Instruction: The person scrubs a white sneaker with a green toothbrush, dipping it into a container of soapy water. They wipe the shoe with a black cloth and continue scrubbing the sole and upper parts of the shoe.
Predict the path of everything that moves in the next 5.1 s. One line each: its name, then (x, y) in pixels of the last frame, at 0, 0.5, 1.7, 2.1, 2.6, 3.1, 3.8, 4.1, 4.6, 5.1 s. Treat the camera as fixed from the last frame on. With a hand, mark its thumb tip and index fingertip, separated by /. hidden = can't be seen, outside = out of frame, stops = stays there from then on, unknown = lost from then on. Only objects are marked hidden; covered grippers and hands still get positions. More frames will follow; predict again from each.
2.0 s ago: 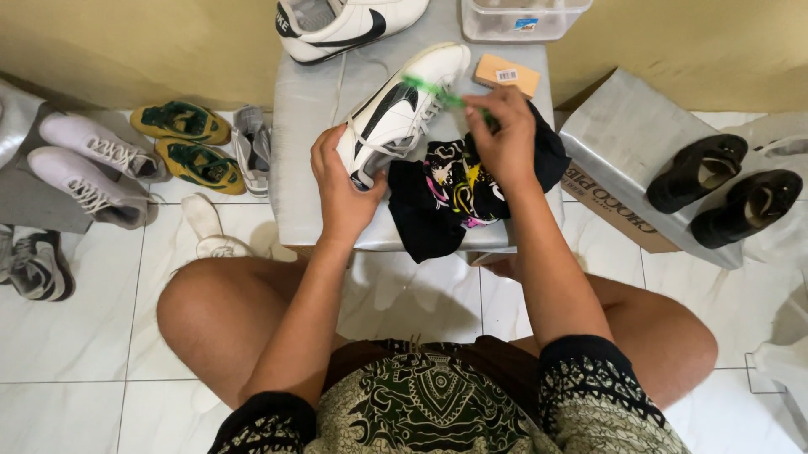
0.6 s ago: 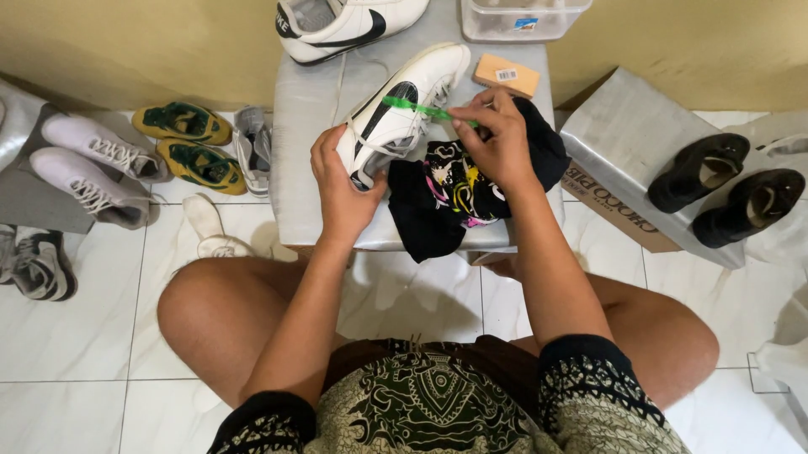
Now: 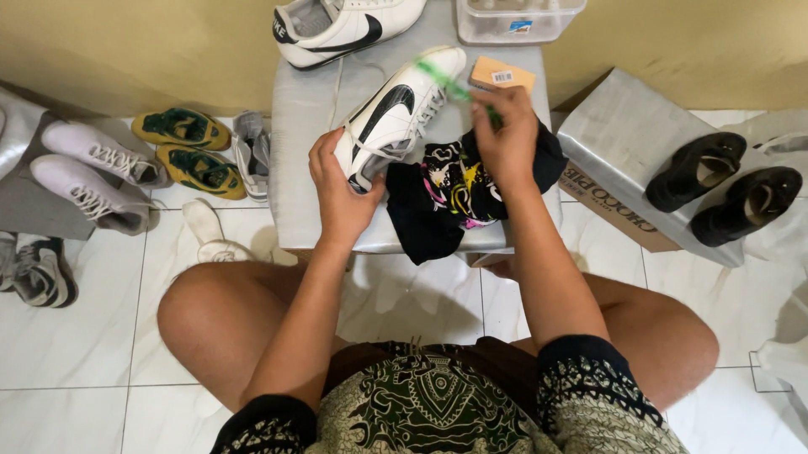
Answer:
green toothbrush: (457, 91) (456, 90) (441, 109) (463, 84) (467, 80) (462, 82) (437, 109) (442, 108) (435, 114) (429, 120)
right hand: (475, 106)/(472, 90) (477, 108)/(469, 96) (461, 117)/(452, 106) (483, 104)/(474, 91) (487, 102)/(482, 89) (480, 105)/(477, 86) (459, 118)/(453, 109) (464, 115)/(457, 104) (457, 120)/(453, 111) (452, 126)/(447, 116)

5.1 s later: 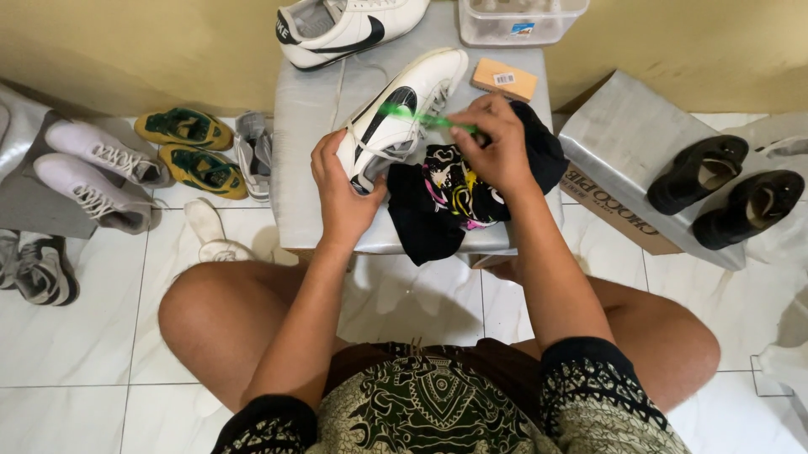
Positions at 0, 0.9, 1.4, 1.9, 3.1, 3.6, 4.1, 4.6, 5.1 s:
green toothbrush: (431, 120) (453, 93) (445, 102) (451, 91) (433, 118) (437, 111) (450, 98) (457, 94) (464, 88)
right hand: (453, 126)/(449, 116) (477, 111)/(468, 101) (465, 117)/(460, 107) (475, 110)/(467, 98) (456, 126)/(450, 118) (462, 122)/(455, 114) (474, 113)/(467, 105) (479, 111)/(473, 102) (487, 107)/(479, 97)

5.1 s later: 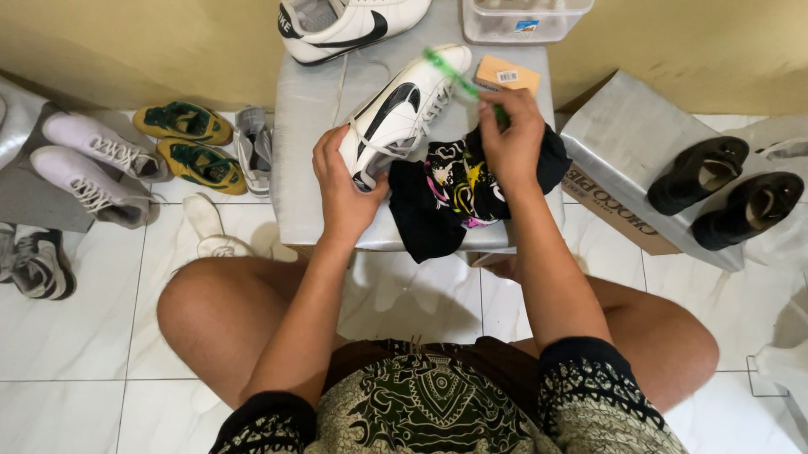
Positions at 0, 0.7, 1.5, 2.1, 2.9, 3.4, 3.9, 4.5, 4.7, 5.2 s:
green toothbrush: (466, 84) (460, 85) (465, 81) (433, 114) (465, 86) (435, 114) (455, 95) (442, 110) (475, 80) (513, 13)
right hand: (489, 104)/(481, 93) (483, 102)/(475, 92) (486, 102)/(480, 92) (457, 120)/(450, 112) (481, 109)/(479, 96) (458, 121)/(451, 110) (476, 110)/(470, 101) (465, 120)/(458, 110) (493, 103)/(490, 91) (535, 41)/(532, 27)

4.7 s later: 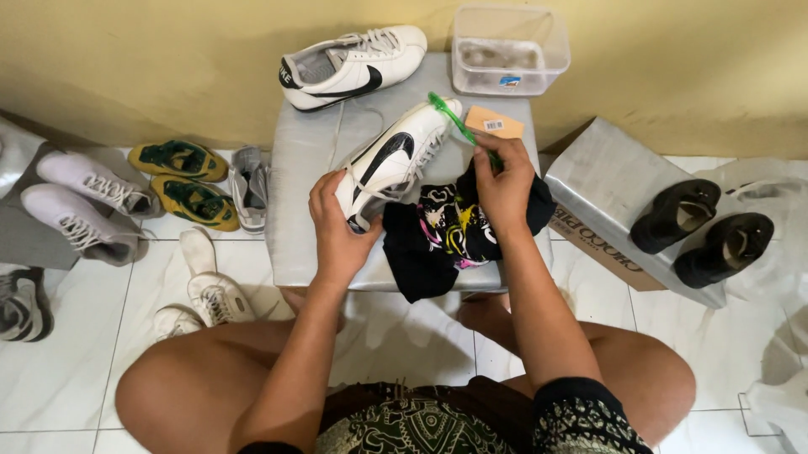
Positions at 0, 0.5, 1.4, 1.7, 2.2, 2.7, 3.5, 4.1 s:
green toothbrush: (463, 129) (497, 70) (525, 33) (450, 140) (467, 135) (471, 125) (458, 138) (451, 138)
left hand: (378, 220)/(343, 172) (380, 217)/(343, 169) (377, 212)/(342, 168) (380, 213)/(347, 168) (382, 214)/(346, 171) (373, 199)/(342, 173) stops
right hand: (481, 149)/(477, 138) (516, 95)/(513, 82) (549, 69)/(541, 52) (477, 160)/(468, 148) (486, 157)/(483, 148) (489, 145)/(486, 137) (475, 153)/(475, 146) (468, 152)/(466, 146)

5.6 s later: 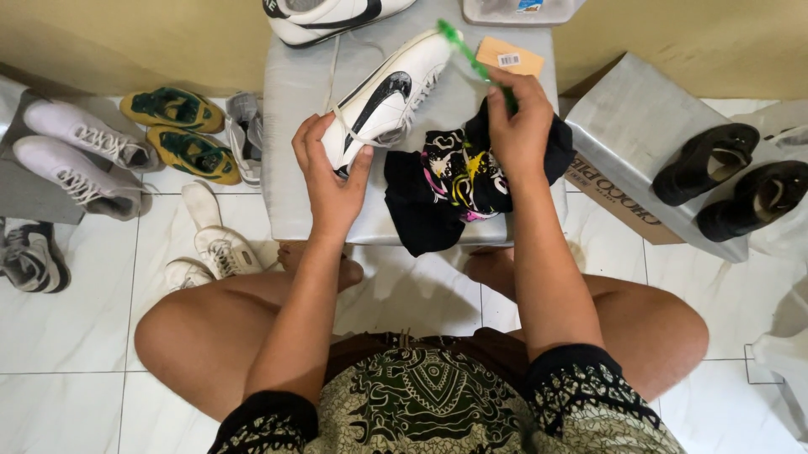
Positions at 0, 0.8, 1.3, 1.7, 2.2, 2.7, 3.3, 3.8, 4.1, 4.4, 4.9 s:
green toothbrush: (476, 62) (449, 84) (440, 93) (431, 102) (447, 91) (449, 82) (444, 87) (442, 92) (478, 60) (440, 91) (438, 90)
right hand: (497, 91)/(492, 72) (474, 102)/(468, 91) (467, 107)/(460, 96) (461, 108)/(451, 97) (468, 106)/(462, 93) (474, 100)/(466, 86) (468, 105)/(462, 93) (465, 108)/(458, 97) (498, 90)/(493, 74) (464, 105)/(456, 90) (462, 107)/(455, 94)

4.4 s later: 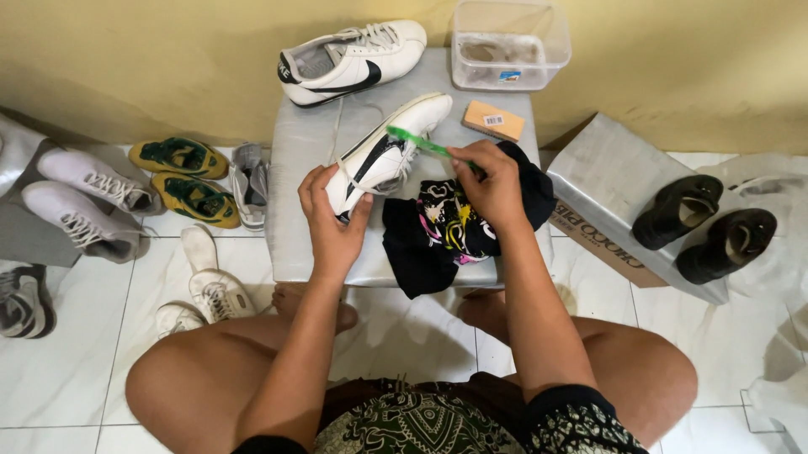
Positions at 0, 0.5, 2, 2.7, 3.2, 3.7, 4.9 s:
white sneaker with black swoosh: (386, 154) (385, 153) (389, 173) (391, 162) (380, 185) (385, 179) (379, 186)
green toothbrush: (433, 148) (432, 146) (542, 78) stops
black cloth with colorful print: (457, 224) (457, 224) (457, 224) (418, 216) (434, 215) (437, 210) (426, 218)
left hand: (369, 195)/(335, 168) (368, 195)/(335, 167) (370, 216)/(340, 190) (368, 223)/(338, 188) (372, 219)/(345, 193) (375, 219)/(347, 195) (376, 219)/(338, 196)
right hand: (455, 158)/(448, 146) (453, 160)/(447, 150) (502, 165)/(513, 162) (342, 212)/(332, 178) (419, 146)/(419, 123) (479, 152)/(489, 124) (430, 133)/(426, 118)

